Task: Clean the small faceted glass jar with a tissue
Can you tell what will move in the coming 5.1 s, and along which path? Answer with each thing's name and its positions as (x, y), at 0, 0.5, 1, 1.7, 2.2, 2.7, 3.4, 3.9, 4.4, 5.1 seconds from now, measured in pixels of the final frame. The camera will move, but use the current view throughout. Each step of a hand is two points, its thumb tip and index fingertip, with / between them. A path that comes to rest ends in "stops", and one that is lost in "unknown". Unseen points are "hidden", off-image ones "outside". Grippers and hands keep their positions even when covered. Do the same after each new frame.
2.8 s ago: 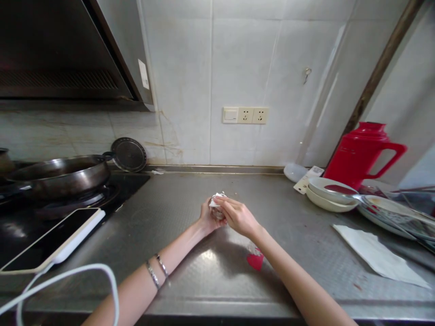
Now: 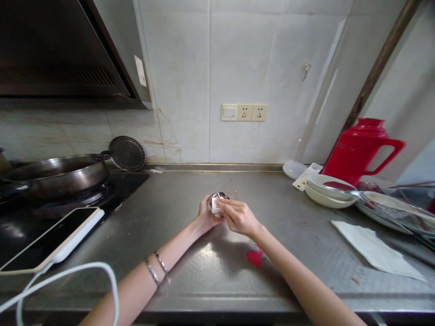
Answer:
small faceted glass jar: hidden (215, 203) (215, 201) (220, 203) (219, 198) (223, 201) (225, 205) (227, 206) (229, 203) (223, 199)
small folded white tissue: (215, 205) (219, 205) (216, 208) (233, 187) (233, 192) (230, 192) hidden hidden hidden hidden
right hand: (223, 212)/(214, 208) (229, 208)/(220, 204) (227, 211)/(217, 207) (239, 189)/(234, 190) (239, 187)/(236, 191) (232, 193)/(232, 196) (226, 192)/(222, 195) (228, 189)/(219, 195) (237, 184)/(223, 191) (232, 188)/(224, 190)

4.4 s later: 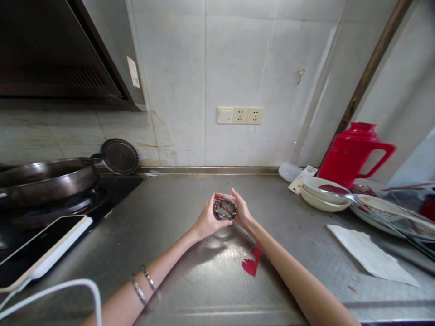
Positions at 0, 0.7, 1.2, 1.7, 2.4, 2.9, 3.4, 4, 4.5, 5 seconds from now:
small faceted glass jar: (224, 209) (218, 205) (228, 207) (225, 209) (228, 204) (227, 207) (225, 202) (226, 206) (223, 199) (224, 200)
left hand: (232, 224)/(217, 193) (227, 214)/(212, 193) (232, 217)/(219, 196) (232, 216)/(226, 203) (232, 216)/(223, 197) (233, 215)/(225, 201) (229, 213)/(220, 195) (233, 217)/(226, 200) (231, 205)/(221, 194) (231, 206)/(220, 193)
right hand: (232, 189)/(217, 196) (227, 194)/(219, 195) (236, 189)/(223, 194) (236, 191)/(224, 195) (238, 188)/(225, 193) (238, 190)/(225, 193) (236, 192)/(227, 190) (235, 188)/(222, 194) (236, 188)/(226, 188) (236, 188)/(226, 190)

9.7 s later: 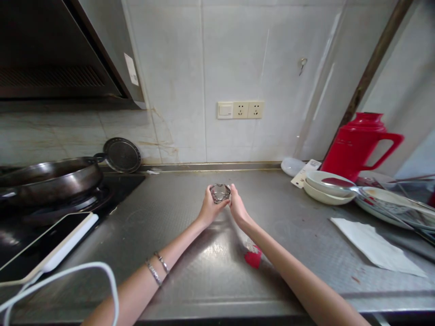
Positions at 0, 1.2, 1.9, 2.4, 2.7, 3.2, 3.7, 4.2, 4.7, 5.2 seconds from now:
small faceted glass jar: (220, 193) (221, 193) (226, 198) (216, 194) (216, 192) (215, 191) (219, 194) (224, 195) (222, 198) (228, 199)
left hand: (230, 201)/(215, 186) (231, 203)/(213, 185) (234, 210)/(221, 187) (226, 201)/(209, 185) (225, 199)/(209, 184) (225, 199)/(210, 183) (228, 202)/(213, 186) (234, 205)/(219, 188) (233, 208)/(215, 188) (235, 209)/(225, 189)
right hand: (232, 185)/(221, 186) (233, 185)/(223, 184) (236, 181)/(224, 185) (225, 188)/(217, 191) (225, 190)/(220, 191) (234, 188)/(232, 189) (234, 184)/(224, 189) (233, 187)/(225, 186) (233, 185)/(224, 186) (241, 180)/(225, 187)

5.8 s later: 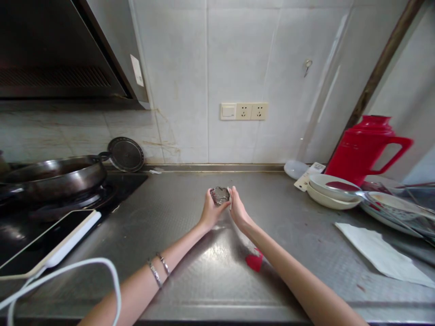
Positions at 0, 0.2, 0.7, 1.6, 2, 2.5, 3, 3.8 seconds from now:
small faceted glass jar: (220, 196) (227, 197) (228, 199) (218, 193) (214, 190) (214, 188) (218, 191) (221, 207)
small folded white tissue: hidden hidden hidden (230, 198) (229, 199) (223, 205) (231, 206) (231, 206)
left hand: (230, 203)/(215, 188) (234, 208)/(221, 188) (235, 210)/(229, 195) (226, 201)/(213, 189) (222, 198)/(209, 188) (219, 195)/(211, 185) (222, 201)/(216, 187) (220, 222)/(223, 200)
right hand: (233, 188)/(224, 187) (240, 184)/(228, 185) (242, 182)/(226, 188) (228, 191)/(223, 193) (228, 200)/(225, 200) (229, 205)/(225, 194) (226, 201)/(222, 185) (227, 221)/(221, 200)

